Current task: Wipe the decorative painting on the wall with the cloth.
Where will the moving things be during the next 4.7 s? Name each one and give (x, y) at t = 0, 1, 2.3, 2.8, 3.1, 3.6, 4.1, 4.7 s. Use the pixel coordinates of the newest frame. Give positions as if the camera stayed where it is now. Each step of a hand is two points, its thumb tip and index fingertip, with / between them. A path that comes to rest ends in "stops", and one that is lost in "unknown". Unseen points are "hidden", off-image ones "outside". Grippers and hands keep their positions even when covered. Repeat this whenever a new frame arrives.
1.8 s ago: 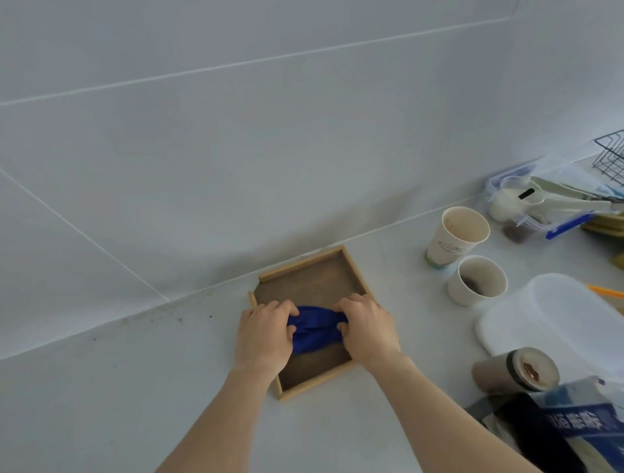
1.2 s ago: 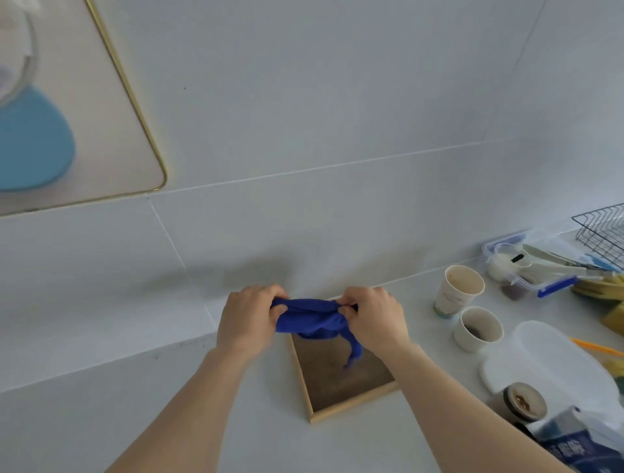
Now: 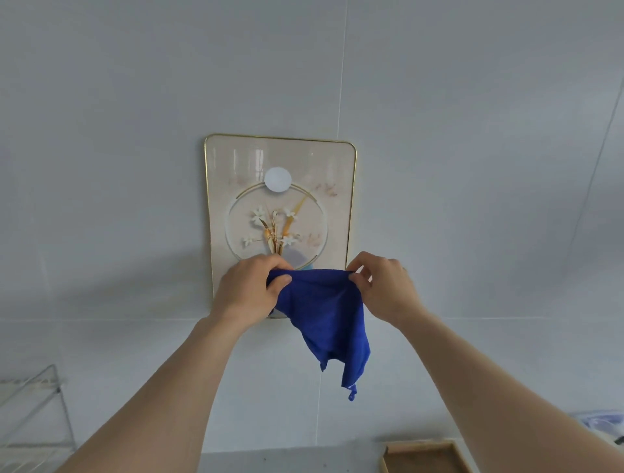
blue cloth: (328, 314) (338, 232) (321, 252) (326, 299) (311, 249) (264, 168) (251, 194) (261, 257)
left hand: (285, 273)/(290, 270) (273, 217)/(253, 188) (287, 189)/(277, 154) (286, 192)/(281, 158) (253, 195)/(238, 159) (225, 219)/(197, 185) (215, 220)/(200, 189) (217, 233)/(207, 200)
right hand: (357, 273)/(349, 273) (359, 196)/(348, 186) (306, 265)/(307, 241) (330, 334)/(313, 295) (322, 247)/(323, 220) (248, 176)/(244, 145) (237, 202)/(230, 179) (255, 270)/(239, 249)

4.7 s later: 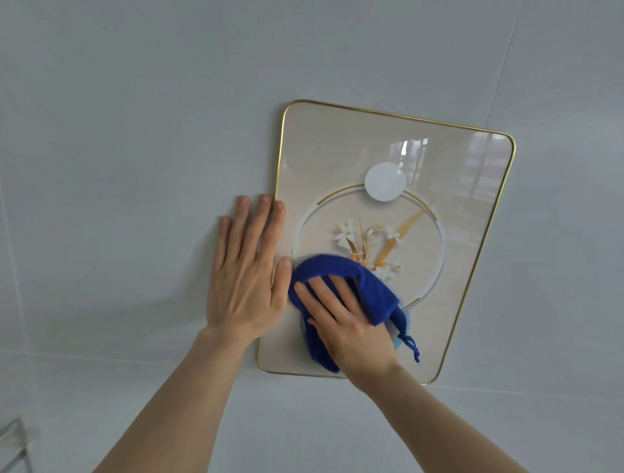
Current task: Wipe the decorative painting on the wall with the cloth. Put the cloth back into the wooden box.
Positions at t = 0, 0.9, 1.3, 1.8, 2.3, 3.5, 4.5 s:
blue cloth: (341, 297) (433, 310) (429, 254) (408, 304) (391, 362) outside outside
left hand: (281, 255)/(273, 204) (333, 284)/(318, 229) (346, 291)/(328, 237) (348, 290)/(327, 238) (348, 291)/(328, 239) (390, 460)/(385, 449) (394, 414)/(393, 395)
right hand: (322, 310)/(307, 279) (423, 321)/(421, 277) (392, 266)/(407, 229) (381, 313)/(389, 280) (392, 397)/(362, 359) (413, 470)/(410, 433) (506, 428)/(495, 424)

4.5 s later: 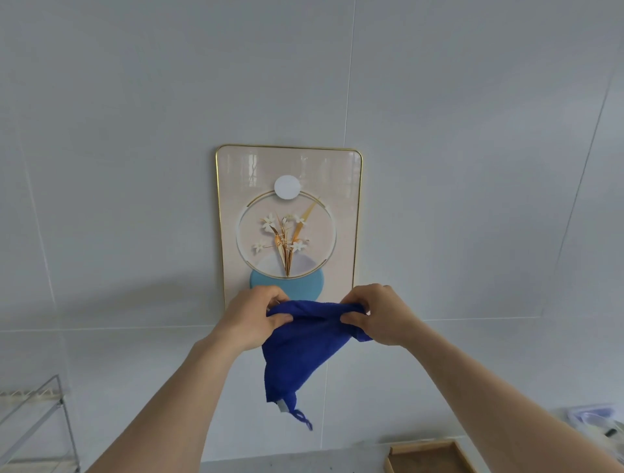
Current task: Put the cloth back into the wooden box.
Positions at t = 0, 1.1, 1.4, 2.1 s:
blue cloth: (304, 341) (405, 366) (445, 386) (451, 450)
left hand: (287, 313)/(289, 305) (383, 342)/(389, 336) (422, 363)/(424, 359) (429, 440)/(432, 428)
right hand: (348, 313)/(343, 313) (446, 348)/(439, 346) (479, 372)/(472, 368) (475, 442)/(470, 437)

